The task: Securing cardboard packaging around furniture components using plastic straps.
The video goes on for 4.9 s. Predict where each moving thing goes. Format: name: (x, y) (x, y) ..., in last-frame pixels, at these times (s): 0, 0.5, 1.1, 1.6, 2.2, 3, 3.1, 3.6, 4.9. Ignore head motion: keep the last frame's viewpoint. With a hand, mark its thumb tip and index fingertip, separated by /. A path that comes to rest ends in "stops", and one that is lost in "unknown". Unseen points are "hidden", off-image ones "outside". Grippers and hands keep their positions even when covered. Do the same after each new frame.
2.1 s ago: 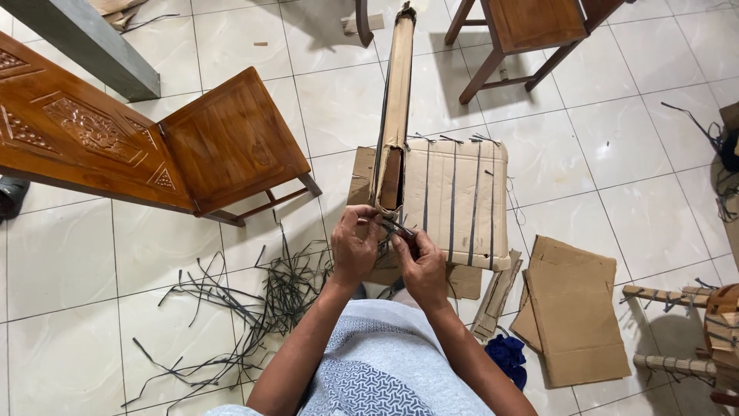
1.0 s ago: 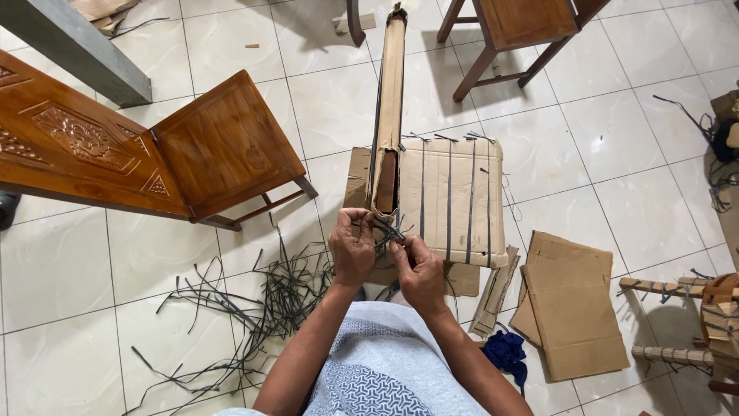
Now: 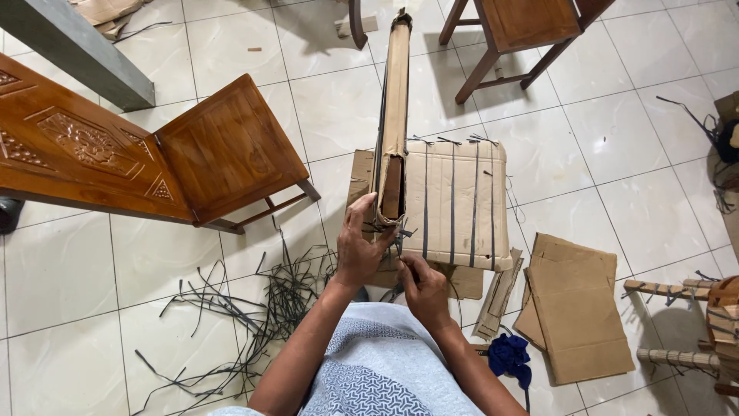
right hand: (402, 261)/(399, 261) (400, 262)/(401, 259) (409, 219)/(408, 209) (411, 209)/(410, 186) (412, 206)/(411, 183) (411, 211)/(418, 194) (409, 213)/(417, 194) (407, 213)/(414, 197) (406, 210)/(415, 189)

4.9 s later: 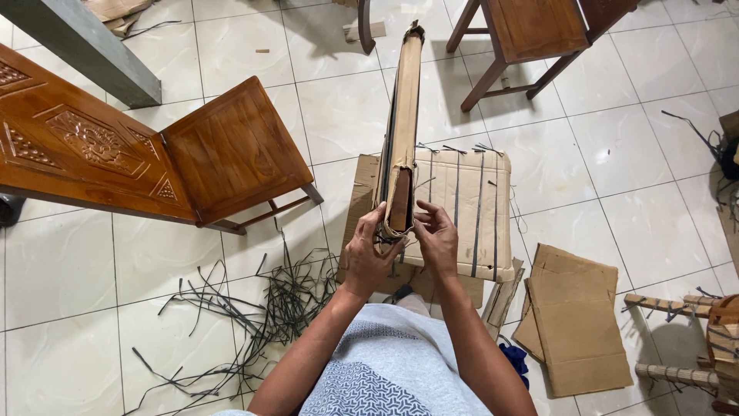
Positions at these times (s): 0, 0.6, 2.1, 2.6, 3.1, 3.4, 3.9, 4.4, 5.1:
right hand: (410, 220)/(420, 200) (410, 220)/(415, 210) (415, 221)/(415, 218) (413, 225)/(413, 227) (413, 225)/(412, 222) (414, 224)/(413, 210) (415, 218)/(422, 204) (414, 218)/(424, 205) (415, 227)/(412, 220)

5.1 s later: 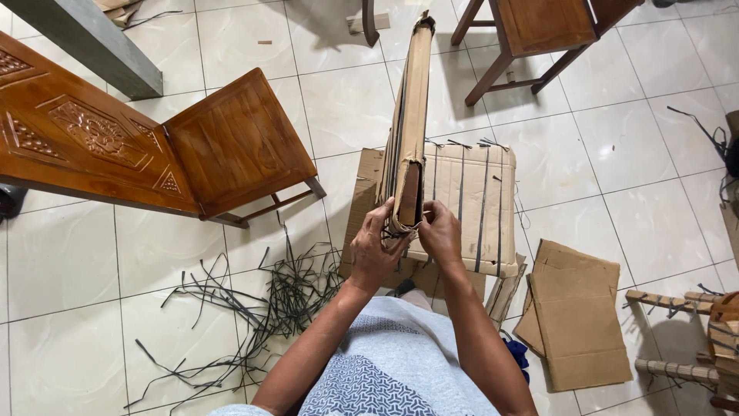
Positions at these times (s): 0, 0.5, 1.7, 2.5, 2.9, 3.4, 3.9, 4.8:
left hand: (414, 233)/(393, 198) (412, 232)/(391, 197) (412, 230)/(389, 195) (409, 232)/(386, 195) (395, 247)/(362, 217) (393, 291)/(388, 282) (405, 328)/(399, 325) (412, 386)/(412, 392)
right hand: (420, 220)/(417, 213) (415, 212)/(415, 210) (415, 214)/(415, 218) (424, 235)/(424, 239) (442, 263)/(441, 263) (475, 296)/(473, 296) (510, 305)/(507, 306) (489, 322)/(491, 327)

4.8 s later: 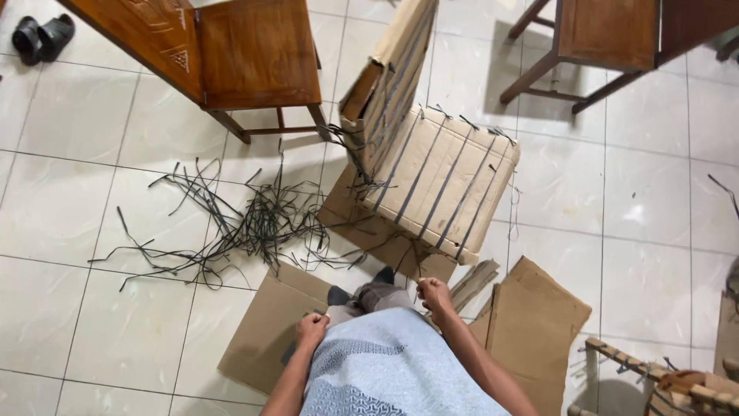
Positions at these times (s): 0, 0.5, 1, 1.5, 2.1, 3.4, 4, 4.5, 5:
long black plastic strap: hidden hidden hidden hidden hidden (344, 257) (371, 283) (400, 302) (413, 290)
left hand: (328, 316)/(326, 323) (314, 333)/(310, 344) (331, 335)/(330, 342) (352, 342)/(352, 349) (333, 294)/(332, 296) (347, 258)/(348, 265) (316, 277)/(329, 275) (328, 293)/(348, 291) (378, 269)/(398, 271)
right hand: (420, 281)/(420, 286) (407, 292)/(407, 298) (413, 287)/(413, 291) (413, 286)/(412, 293) (357, 241)/(359, 239) (348, 258)/(348, 253) (413, 286)/(414, 286) (441, 300)/(444, 283) (428, 291)/(425, 299)

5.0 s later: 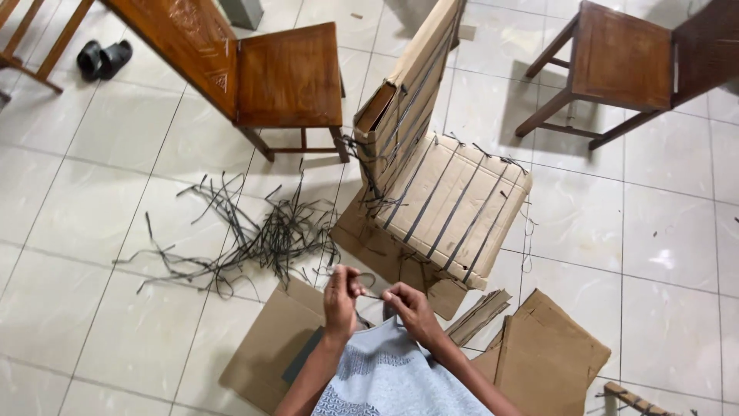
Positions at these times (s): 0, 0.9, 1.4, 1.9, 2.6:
long black plastic strap: (371, 294) (364, 287) (362, 255) (368, 190) (380, 107)
left hand: (338, 269)/(358, 274) (347, 290)/(357, 274) (341, 247)/(347, 252) (289, 175)/(303, 177) (264, 65)/(268, 63)
right hand: (385, 295)/(383, 304) (374, 294)/(374, 296) (385, 258)/(383, 258) (437, 207)/(435, 208) (473, 148)/(473, 146)

